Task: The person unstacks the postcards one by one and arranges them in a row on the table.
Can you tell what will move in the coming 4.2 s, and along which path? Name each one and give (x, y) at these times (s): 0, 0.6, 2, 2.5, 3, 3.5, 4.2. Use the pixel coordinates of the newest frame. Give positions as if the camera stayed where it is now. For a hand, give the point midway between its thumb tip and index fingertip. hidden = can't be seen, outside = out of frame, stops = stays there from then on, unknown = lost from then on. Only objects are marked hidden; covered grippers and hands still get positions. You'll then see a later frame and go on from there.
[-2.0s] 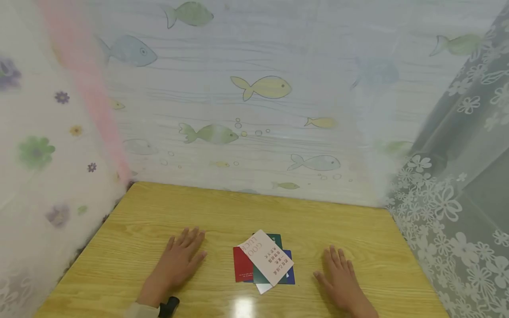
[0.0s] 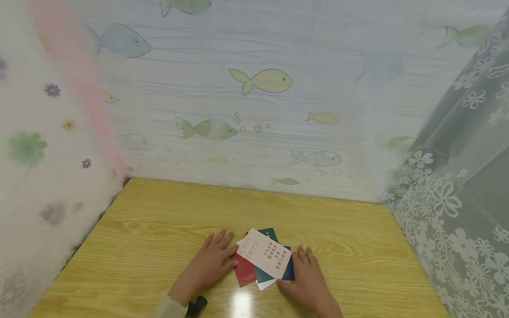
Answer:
right hand: (281, 267) (284, 262) (282, 262) (283, 262) (282, 259) (281, 257) (277, 257)

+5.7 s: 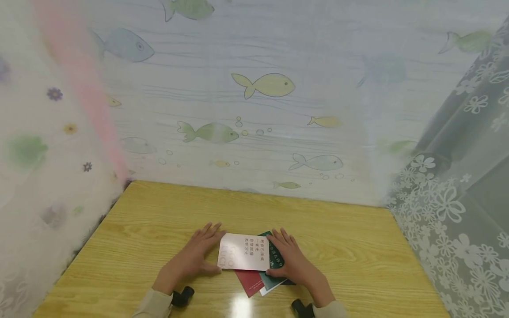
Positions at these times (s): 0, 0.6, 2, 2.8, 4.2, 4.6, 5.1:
pale pink postcard: (243, 252) (239, 246) (234, 219) (234, 208) stops
left hand: (222, 250) (217, 245) (214, 218) (215, 207) (215, 205) (216, 210) (236, 227)
right hand: (264, 253) (259, 246) (252, 220) (251, 210) (251, 207) (256, 207) (261, 228)

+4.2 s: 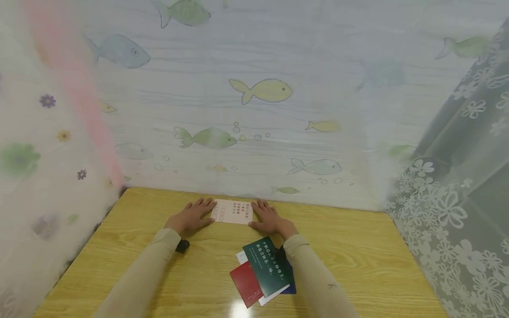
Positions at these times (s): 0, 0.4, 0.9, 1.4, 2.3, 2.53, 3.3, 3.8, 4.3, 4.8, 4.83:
left hand: (213, 211) (214, 216) (235, 234) (246, 250) (241, 271) (241, 278) (242, 271) (245, 264) stops
right hand: (249, 212) (254, 213) (260, 235) (261, 279) (271, 294) (277, 291) (288, 279) (287, 279) stops

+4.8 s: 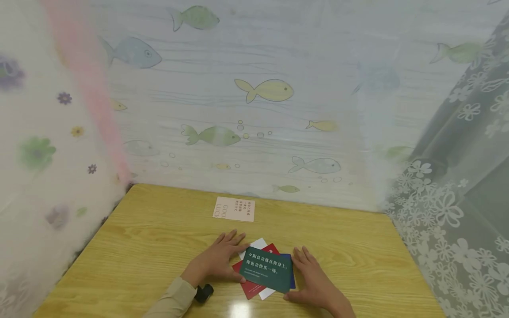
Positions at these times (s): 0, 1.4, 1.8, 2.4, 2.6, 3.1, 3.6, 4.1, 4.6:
dark green postcard: (266, 269) (265, 268) (266, 267) (264, 264) (264, 266) (262, 265) (262, 264) (264, 260) (266, 255)
right hand: (284, 274) (283, 274) (284, 272) (285, 269) (284, 269) (283, 269) (283, 266) (285, 263) (285, 257)

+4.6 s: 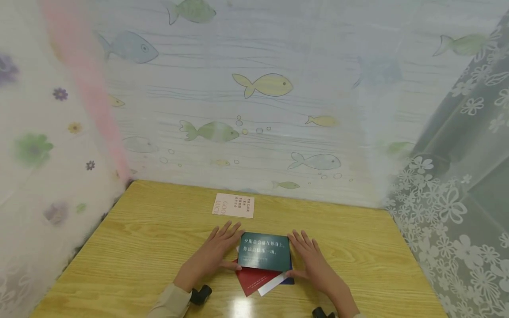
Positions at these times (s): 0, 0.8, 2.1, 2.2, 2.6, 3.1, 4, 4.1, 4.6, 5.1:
dark green postcard: (265, 252) (266, 245) (271, 235) (271, 235) (271, 229) (272, 222) (274, 213) stops
left hand: (241, 248) (243, 242) (249, 232) (250, 230) (251, 226) (252, 219) (255, 211) stops
right hand: (284, 254) (286, 248) (289, 238) unknown

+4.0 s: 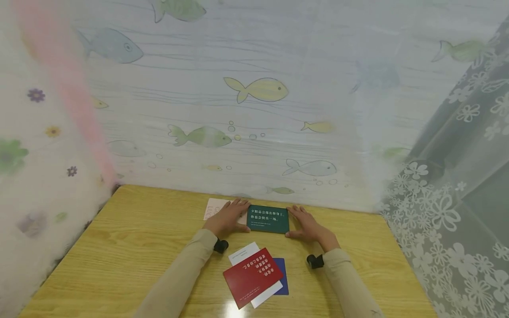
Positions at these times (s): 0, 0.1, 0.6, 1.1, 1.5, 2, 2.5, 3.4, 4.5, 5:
left hand: (248, 216) (248, 216) (248, 215) (248, 215) (248, 215) (248, 215) (249, 220) (239, 271) (228, 275) (224, 270)

